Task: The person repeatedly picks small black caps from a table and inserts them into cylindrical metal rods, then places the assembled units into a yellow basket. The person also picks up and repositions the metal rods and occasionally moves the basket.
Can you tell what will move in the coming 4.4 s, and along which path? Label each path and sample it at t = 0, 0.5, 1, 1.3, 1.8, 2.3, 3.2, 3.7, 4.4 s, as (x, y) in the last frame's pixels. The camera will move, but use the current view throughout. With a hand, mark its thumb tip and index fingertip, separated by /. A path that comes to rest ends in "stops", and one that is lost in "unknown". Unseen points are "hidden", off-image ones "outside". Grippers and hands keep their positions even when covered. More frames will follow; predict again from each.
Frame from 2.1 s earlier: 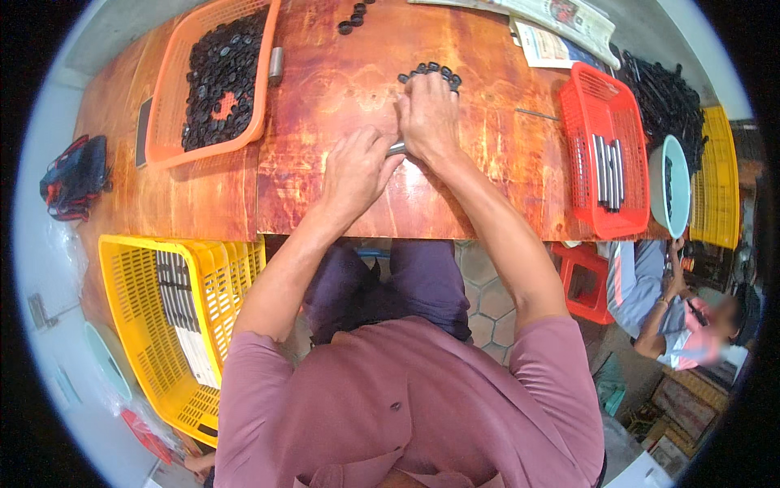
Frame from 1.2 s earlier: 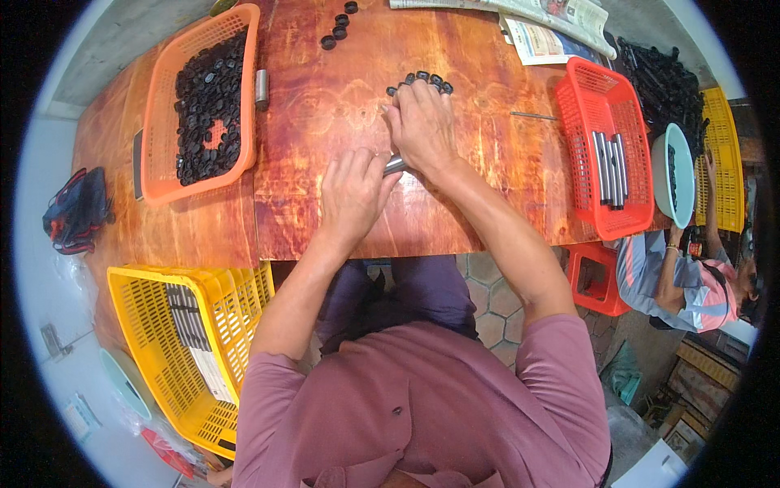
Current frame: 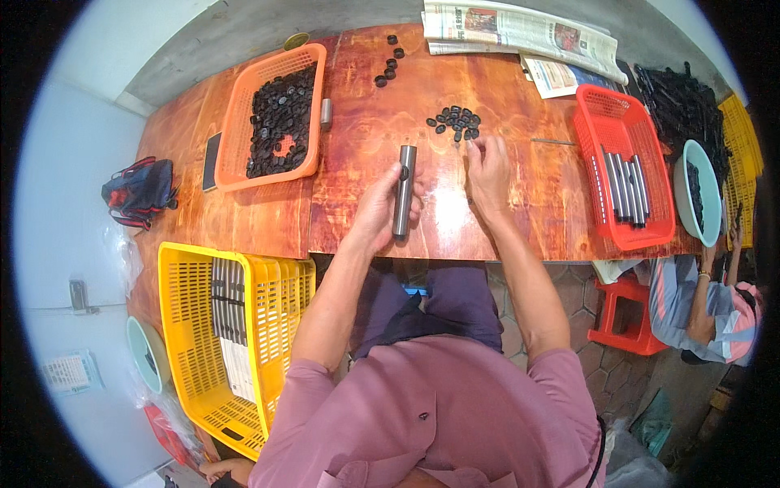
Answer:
silver metal tube: (403, 193) (401, 198) (403, 201) (407, 199) (398, 202) (398, 202) (399, 206) (392, 208) (391, 202)
left hand: (394, 163)/(419, 172) (398, 169)/(413, 182) (400, 171)/(416, 183) (394, 170)/(420, 180) (388, 174)/(412, 182) (382, 176)/(408, 178) (387, 176)/(411, 186) (378, 177)/(403, 189) (377, 175)/(403, 180)

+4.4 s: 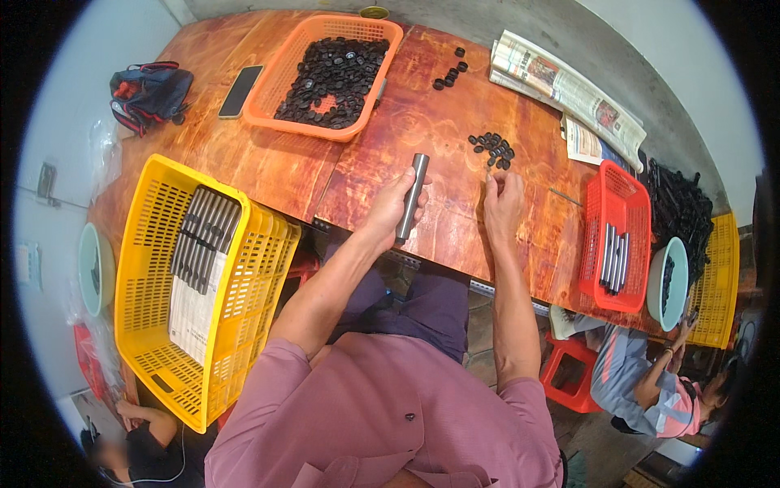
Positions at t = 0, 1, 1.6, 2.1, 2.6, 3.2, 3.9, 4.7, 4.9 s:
silver metal tube: (412, 198) (415, 197) (415, 197) (417, 200) (421, 201) (421, 201) (421, 199) (424, 192) (427, 192)

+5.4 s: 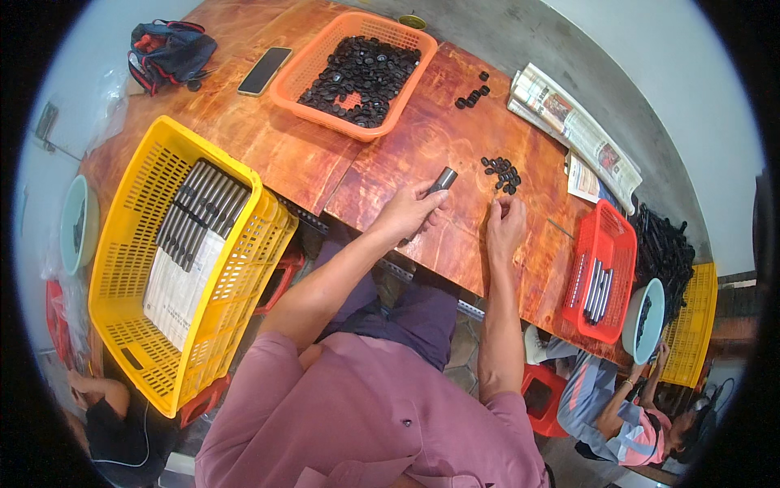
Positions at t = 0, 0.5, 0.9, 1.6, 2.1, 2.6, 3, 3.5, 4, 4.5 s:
silver metal tube: (427, 205) (429, 207) (429, 208) (435, 210) (434, 213) (438, 218) (434, 230) (439, 238) (450, 191) (450, 197)
small black oval cap: hidden hidden (472, 198) (479, 206) (466, 201) (451, 203) hidden hidden hidden hidden
left hand: (443, 190)/(447, 195) (439, 205)/(442, 181) (445, 206)/(445, 186) (440, 206)/(447, 194) (441, 206)/(450, 194) (444, 205)/(452, 197) (442, 205)/(452, 226) (451, 222)/(452, 239) (451, 201)/(459, 184) (454, 208)/(460, 191)
right hand: (499, 201)/(502, 202) (448, 200)/(455, 198) (472, 199)/(475, 196) (488, 211)/(494, 208) (465, 208)/(473, 200) (453, 213)/(459, 199) (463, 213)/(463, 202) (469, 214)/(464, 205) (478, 188)/(477, 181) (477, 204)/(475, 198)

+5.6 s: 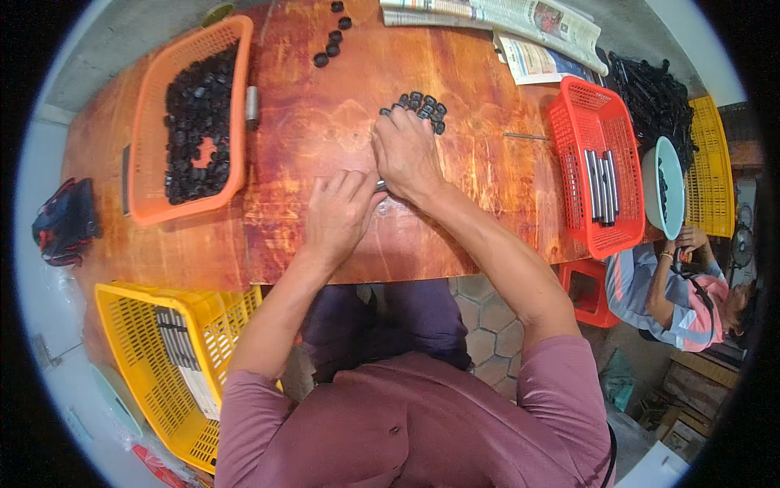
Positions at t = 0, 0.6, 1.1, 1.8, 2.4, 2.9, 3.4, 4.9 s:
silver metal tube: (375, 187) (358, 191) (149, 367) (216, 344) (209, 339) (205, 338) hidden hidden
left hand: (384, 194)/(380, 171) (370, 192)/(360, 170) (157, 367)/(148, 357) (224, 355)/(215, 353) (216, 348)/(206, 348) (207, 326)/(186, 327) unknown
right hand: (379, 132)/(386, 133) (408, 113)/(409, 110) (372, 146)/(382, 137) (379, 144)/(387, 136) (377, 146)/(385, 139) (376, 144)/(383, 135) (379, 144)/(385, 139) (408, 182)/(410, 167)

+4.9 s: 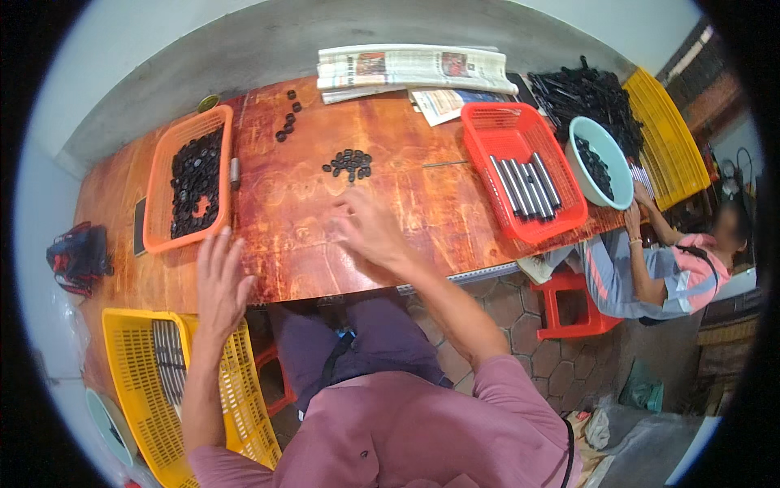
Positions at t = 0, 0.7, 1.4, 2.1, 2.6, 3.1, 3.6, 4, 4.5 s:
silver metal tube: (502, 184) (502, 184) (528, 136) (354, 235) (331, 238) stops
thin metal pick tool: (446, 163) (446, 163) (446, 163) (446, 163) (446, 163) (441, 161) (353, 210) (346, 215) (348, 216)
left hand: (245, 276)/(237, 240) (281, 255)/(270, 234) (284, 254)/(272, 234) (351, 235)/(354, 221) (330, 235)/(335, 222) (329, 234)/(334, 220) (322, 228)/(332, 220) (324, 230)/(333, 218) (317, 227)/(328, 217)
right hand: (343, 214)/(344, 203) (505, 162)/(507, 153) (544, 122)/(552, 99) (366, 195)/(362, 182) (421, 183)/(419, 171) (438, 174)/(437, 164) (365, 200)/(358, 201) (352, 210)/(346, 209) (350, 211)/(347, 212)

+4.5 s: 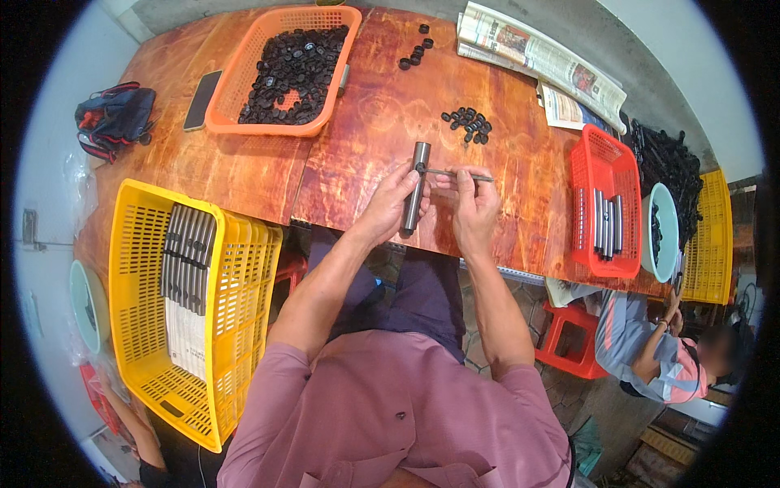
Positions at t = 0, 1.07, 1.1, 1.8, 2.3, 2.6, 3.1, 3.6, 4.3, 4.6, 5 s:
silver metal tube: (414, 189) (414, 185) (412, 185) (415, 183) (417, 184) (419, 186) (415, 213) (415, 245) (419, 236) (418, 235) (405, 199)
small black oval cap: (468, 137) (468, 137) (468, 137) (460, 160) (437, 165) (425, 170) hidden hidden hidden hidden hidden
thin metal pick tool: (459, 174) (549, 172) stops
left hand: (416, 170)/(428, 165) (411, 170)/(420, 164) (412, 169)/(420, 164) (416, 177)/(423, 164) (420, 179)/(428, 159) (422, 179)/(427, 157) (418, 187)/(431, 199) (425, 212)/(437, 233) (429, 221)/(434, 232) (428, 224)/(433, 232) (410, 199)/(410, 188)
right hand: (462, 171)/(454, 169) (518, 159)/(519, 148) (505, 154)/(507, 143) (460, 164)/(467, 151) (442, 173)/(444, 160) (431, 178)/(433, 163) (439, 186)/(439, 172) (436, 198)/(430, 192) (448, 194)/(447, 183) (444, 195)/(444, 183) (449, 178)/(444, 170)

